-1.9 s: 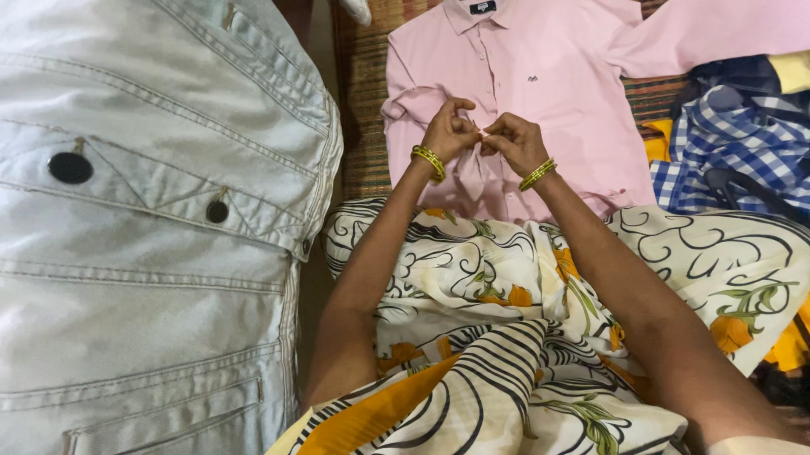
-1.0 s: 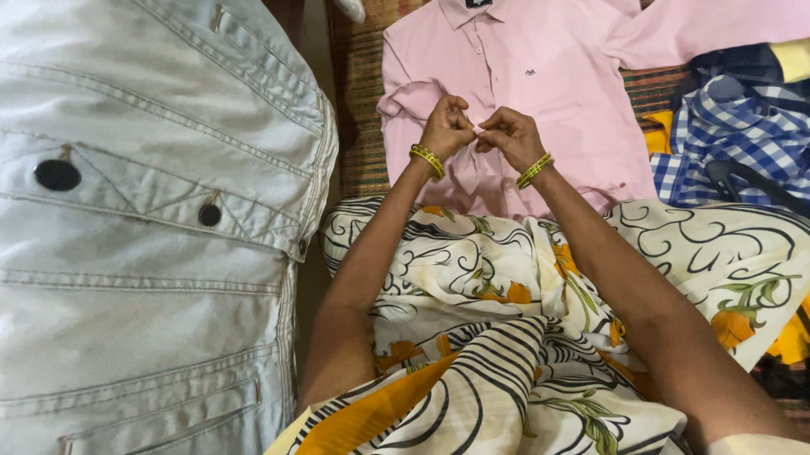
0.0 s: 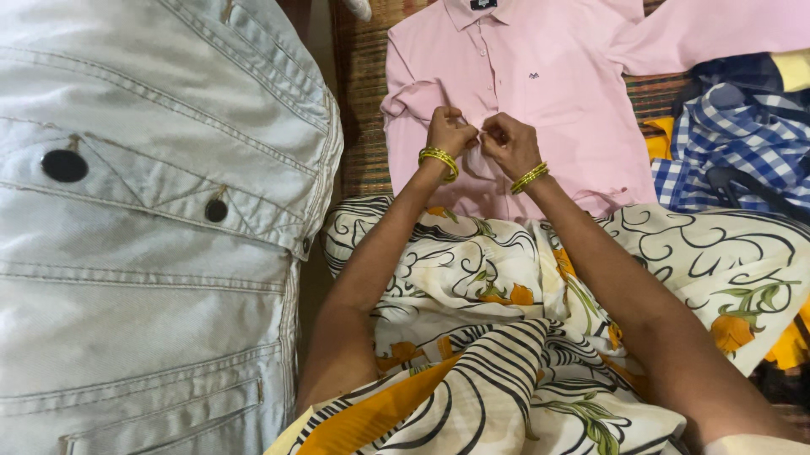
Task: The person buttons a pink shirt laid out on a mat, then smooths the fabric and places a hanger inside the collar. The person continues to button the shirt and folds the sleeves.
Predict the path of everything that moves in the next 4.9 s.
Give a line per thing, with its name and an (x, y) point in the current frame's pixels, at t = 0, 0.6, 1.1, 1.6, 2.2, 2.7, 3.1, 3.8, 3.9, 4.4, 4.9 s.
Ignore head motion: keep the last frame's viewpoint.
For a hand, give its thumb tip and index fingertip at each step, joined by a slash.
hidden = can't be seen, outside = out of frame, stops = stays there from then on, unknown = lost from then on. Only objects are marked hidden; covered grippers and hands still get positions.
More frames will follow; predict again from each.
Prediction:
left hand: (475, 127)/(459, 111) (476, 121)/(463, 108) (474, 121)/(458, 106) (478, 122)/(468, 99) (479, 127)/(468, 102) (484, 130)/(474, 112) (478, 130)/(466, 114) (490, 130)/(477, 108) (486, 130)/(477, 106) (482, 127)/(471, 106) (478, 117)/(467, 102)
right hand: (484, 138)/(486, 130) (488, 131)/(487, 131) (483, 126)/(490, 116) (488, 126)/(489, 122) (492, 127)/(495, 122) (495, 133)/(496, 126) (488, 137)/(488, 132) (498, 125)/(496, 125) (497, 126)/(496, 127) (494, 127)/(492, 126) (488, 125)/(491, 126)

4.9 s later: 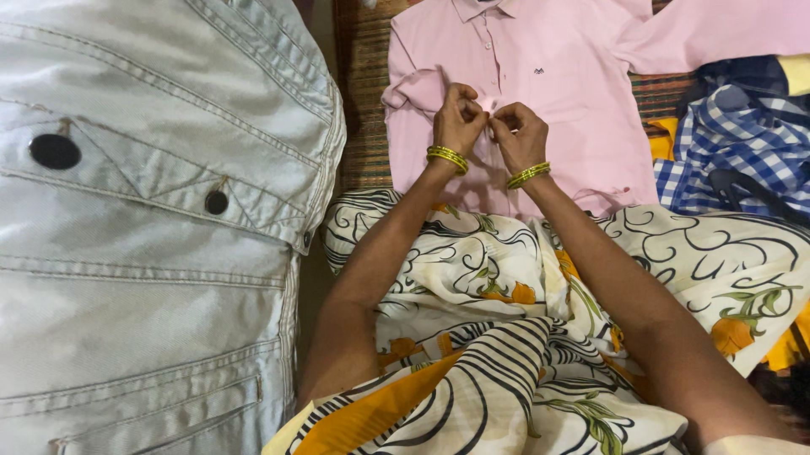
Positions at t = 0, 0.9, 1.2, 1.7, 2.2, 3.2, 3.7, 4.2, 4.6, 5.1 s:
pink long-sleeved shirt: (510, 96) (511, 97) (513, 95) (514, 98) (514, 95) (510, 97) (521, 99) (517, 106) (522, 105) (503, 120)
left hand: (483, 112)/(473, 96) (483, 118)/(466, 102) (485, 122)/(468, 103) (486, 120)/(472, 99) (485, 124)/(467, 105) (419, 169)/(420, 147) (408, 151)/(390, 123) (433, 124)/(404, 89) (507, 203)/(510, 141) (494, 209)/(498, 147)
right hand: (494, 120)/(496, 121) (495, 121)/(493, 121) (493, 124)/(498, 121) (497, 123)/(500, 123) (492, 126)/(497, 123) (490, 151)/(490, 148) (536, 161)/(539, 154) (536, 157)/(538, 148) (558, 137)/(562, 120) (759, 69)/(761, 74)

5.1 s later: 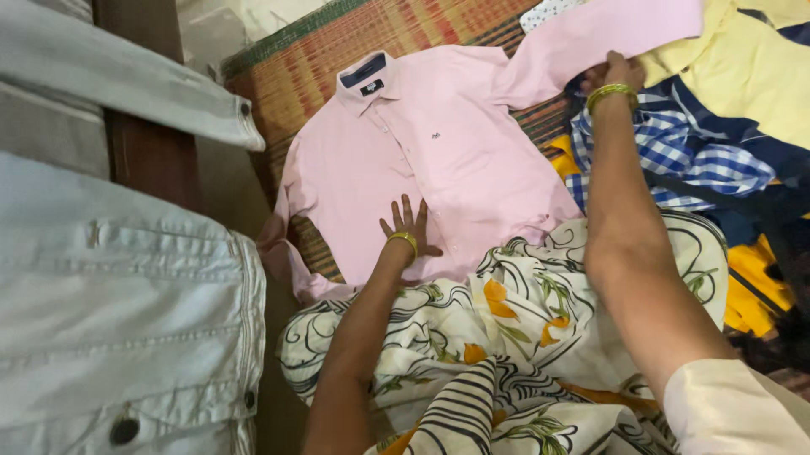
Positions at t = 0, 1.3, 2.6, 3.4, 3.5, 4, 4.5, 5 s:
pink long-sleeved shirt: (420, 171) (417, 166) (429, 153) stops
left hand: (442, 257)/(423, 200) (439, 257)/(418, 198) (481, 226)/(473, 205) (470, 200)/(469, 191) (465, 199)/(466, 191) (461, 201)/(464, 188) (473, 199)/(469, 190) (468, 190)/(462, 183)
right hand: (613, 50)/(618, 53) outside (508, 187)/(500, 183) (480, 186)/(476, 182) (481, 181)/(480, 177) (498, 202)/(487, 195) (487, 197)/(479, 188) (487, 194)/(476, 183)

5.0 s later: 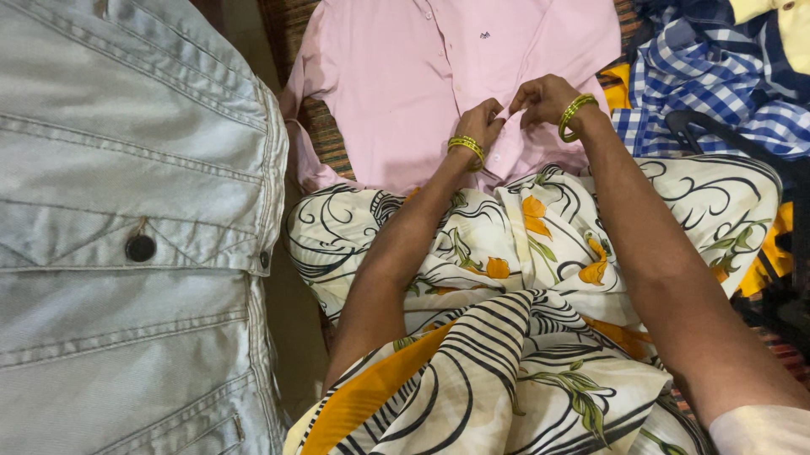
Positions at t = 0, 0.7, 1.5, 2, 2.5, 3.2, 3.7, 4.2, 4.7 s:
pink long-sleeved shirt: (463, 71) (463, 71) (466, 71) (456, 70) (462, 84) (465, 75) (465, 75) (468, 90) (467, 56)
left hand: (502, 120)/(497, 111) (497, 120)/(493, 111) (498, 117)/(492, 109) (514, 121)/(516, 111) (469, 143)/(452, 102) (475, 103)/(453, 66) (403, 39)/(379, 18) (360, 1)/outside outside
right hand: (523, 127)/(514, 112) (524, 126)/(514, 113) (528, 120)/(522, 107) (530, 126)/(513, 105) (803, 37)/outside (486, 176)/(476, 128) (502, 50)/(507, 24) outside outside

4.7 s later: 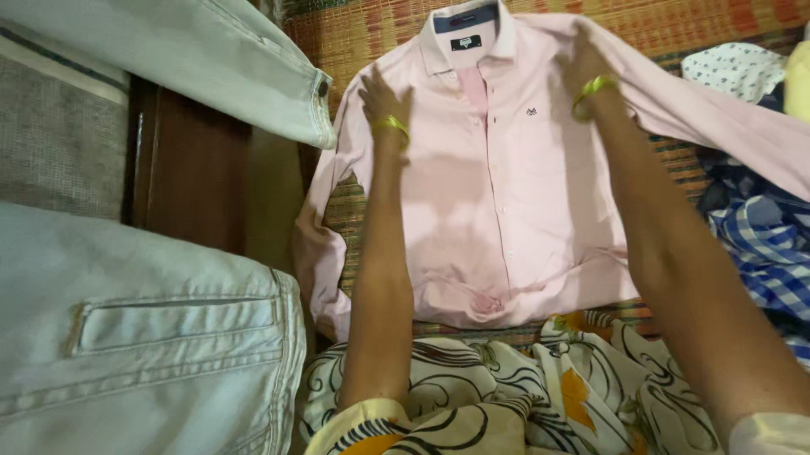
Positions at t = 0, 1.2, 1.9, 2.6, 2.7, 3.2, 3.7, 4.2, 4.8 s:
pink long-sleeved shirt: (496, 164) (498, 186) (496, 172) stops
left hand: (416, 97)/(378, 69) (508, 345)/(486, 310) (510, 325)/(490, 254) (494, 266)/(453, 228) (460, 263)/(404, 238) (452, 224)/(399, 204) (452, 174)/(406, 149) (427, 148)/(388, 123) (429, 227)/(374, 203)
right hand: (549, 71)/(566, 42) (619, 313)/(620, 305) (548, 252)/(567, 209) (503, 287)/(509, 240) (526, 270)/(540, 223) (532, 227)/(557, 188) (517, 169)/(543, 129) (527, 126)/(544, 85) (582, 224)/(614, 182)

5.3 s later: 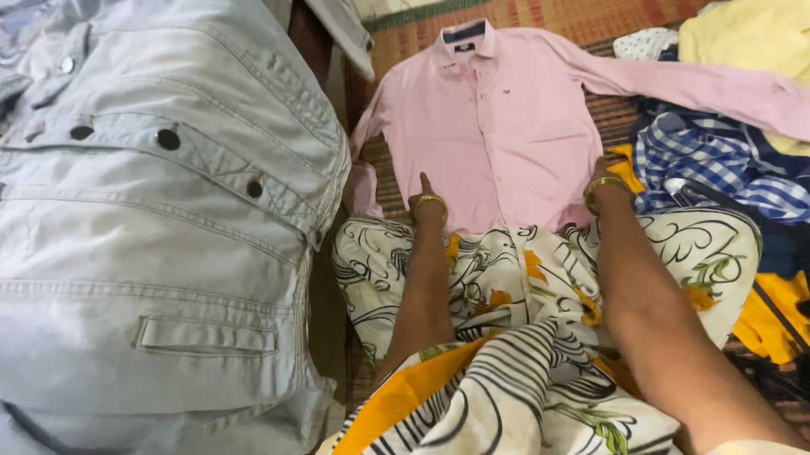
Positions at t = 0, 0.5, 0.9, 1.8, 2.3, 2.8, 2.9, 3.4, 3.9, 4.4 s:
pink long-sleeved shirt: (489, 131) (491, 151) (495, 152) (496, 160) (492, 161) (488, 157) (488, 157) (488, 157) (488, 157) (496, 157)
left hand: (457, 209)/(420, 185) (457, 237)/(445, 212) (464, 178)/(458, 159) (437, 125)/(415, 114) (446, 116)/(433, 102) (447, 114)/(424, 98) (459, 128)/(436, 107) (524, 185)/(510, 153) (525, 243)/(520, 207) (525, 253)/(525, 250)
right hand: (582, 194)/(604, 168) (605, 226)/(606, 205) (521, 168)/(525, 143) (514, 105)/(522, 84) (490, 101)/(499, 83) (515, 131)/(531, 107) (509, 137)/(523, 113) (520, 180)/(531, 149) (538, 223)/(530, 180) (519, 223)/(520, 207)

